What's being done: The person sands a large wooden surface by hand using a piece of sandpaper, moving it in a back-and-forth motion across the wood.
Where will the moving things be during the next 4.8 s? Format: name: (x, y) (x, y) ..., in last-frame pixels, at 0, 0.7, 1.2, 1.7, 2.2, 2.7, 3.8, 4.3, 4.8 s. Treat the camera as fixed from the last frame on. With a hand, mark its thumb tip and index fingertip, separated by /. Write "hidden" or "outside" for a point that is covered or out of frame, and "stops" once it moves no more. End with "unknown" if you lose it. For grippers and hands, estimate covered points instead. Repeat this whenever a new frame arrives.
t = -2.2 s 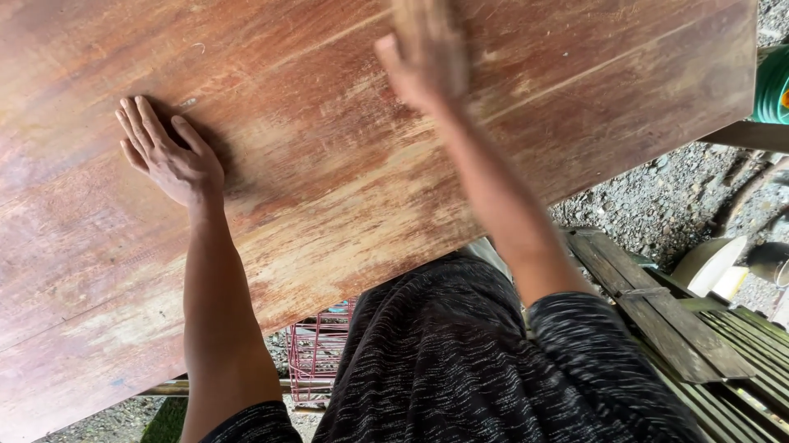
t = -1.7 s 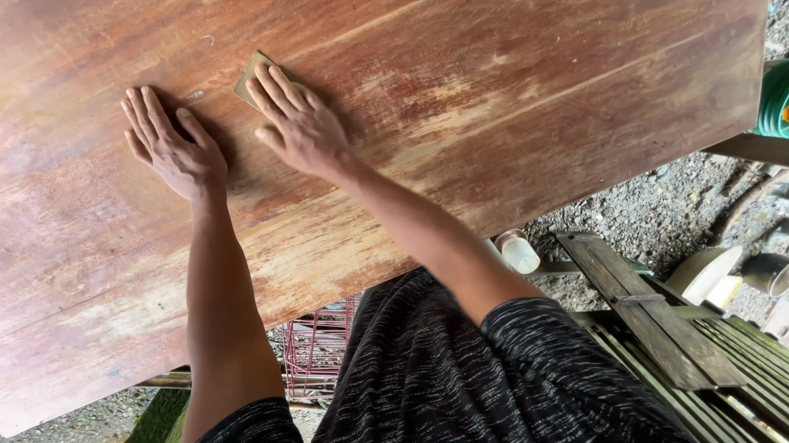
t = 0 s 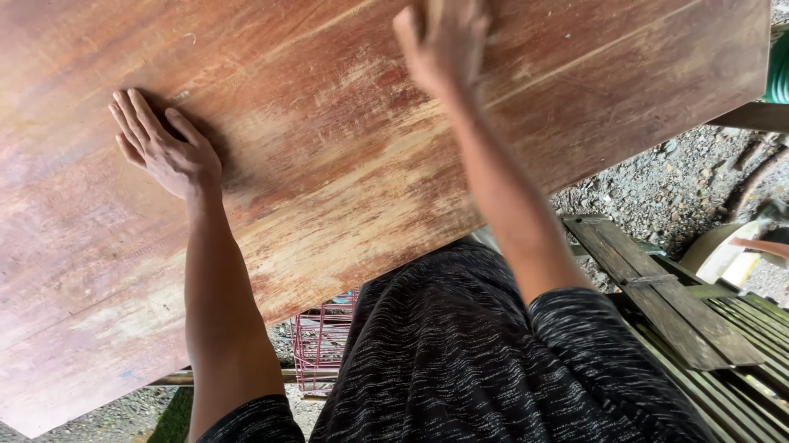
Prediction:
tan rectangular sandpaper: hidden (548, 16) (407, 74) (265, 131) (450, 90) (404, 154) (473, 112) (502, 63) (340, 152)
left hand: (162, 108)/(126, 90) (162, 109)/(125, 90) (164, 109)/(126, 91) (162, 110)/(124, 93) (166, 113)/(126, 93) (281, 176)/(247, 150) (301, 192)/(266, 166) (298, 189)/(270, 163) (307, 195)/(284, 168)

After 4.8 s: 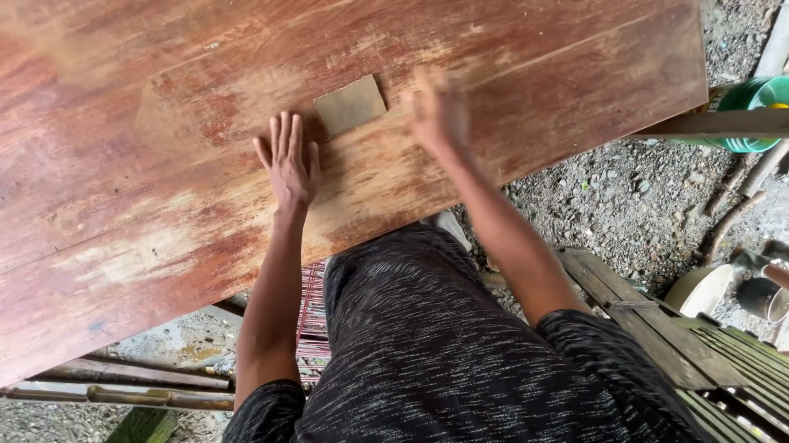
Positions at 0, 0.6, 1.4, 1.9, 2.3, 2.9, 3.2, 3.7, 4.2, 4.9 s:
tan rectangular sandpaper: (349, 105) (349, 103) (494, 42) (305, 119) (490, 17) (335, 91) (481, 15) (283, 101) (473, 40) (441, 61)
left hand: (314, 141)/(298, 114) (386, 139)/(384, 102) (512, 76)/(521, 44) (349, 149)/(336, 116) (530, 58)/(527, 20) (367, 140)/(367, 97) (516, 54)/(516, 20) (321, 143)/(320, 104) (496, 84)/(498, 50) (458, 112)/(469, 72)
right hand: (408, 94)/(416, 68) (616, 118)/(638, 140) (633, 110)/(632, 132) (632, 109)/(631, 129) (629, 108)/(630, 126) (630, 107)/(637, 134) (630, 106)/(633, 131) (631, 109)/(635, 133) (633, 106)/(636, 132) (631, 108)/(631, 128)

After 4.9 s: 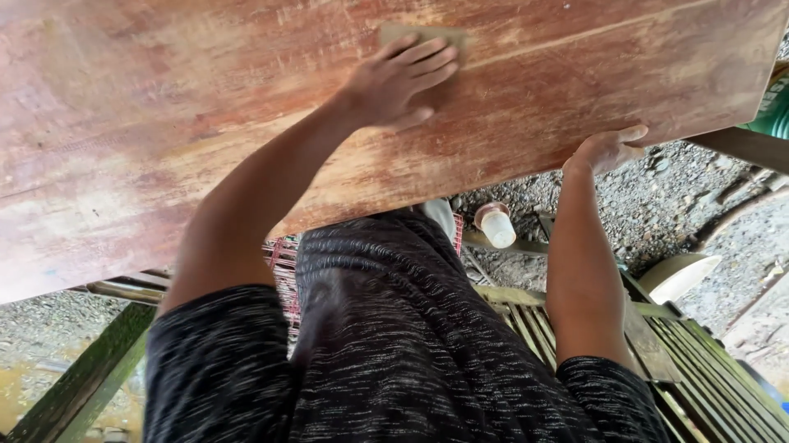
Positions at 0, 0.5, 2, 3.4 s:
tan rectangular sandpaper: (422, 47) (243, 144) (451, 23) (354, 22)
left hand: (432, 118)/(454, 68) (280, 197)/(287, 146) (473, 97)/(482, 37) (381, 100)/(398, 41)

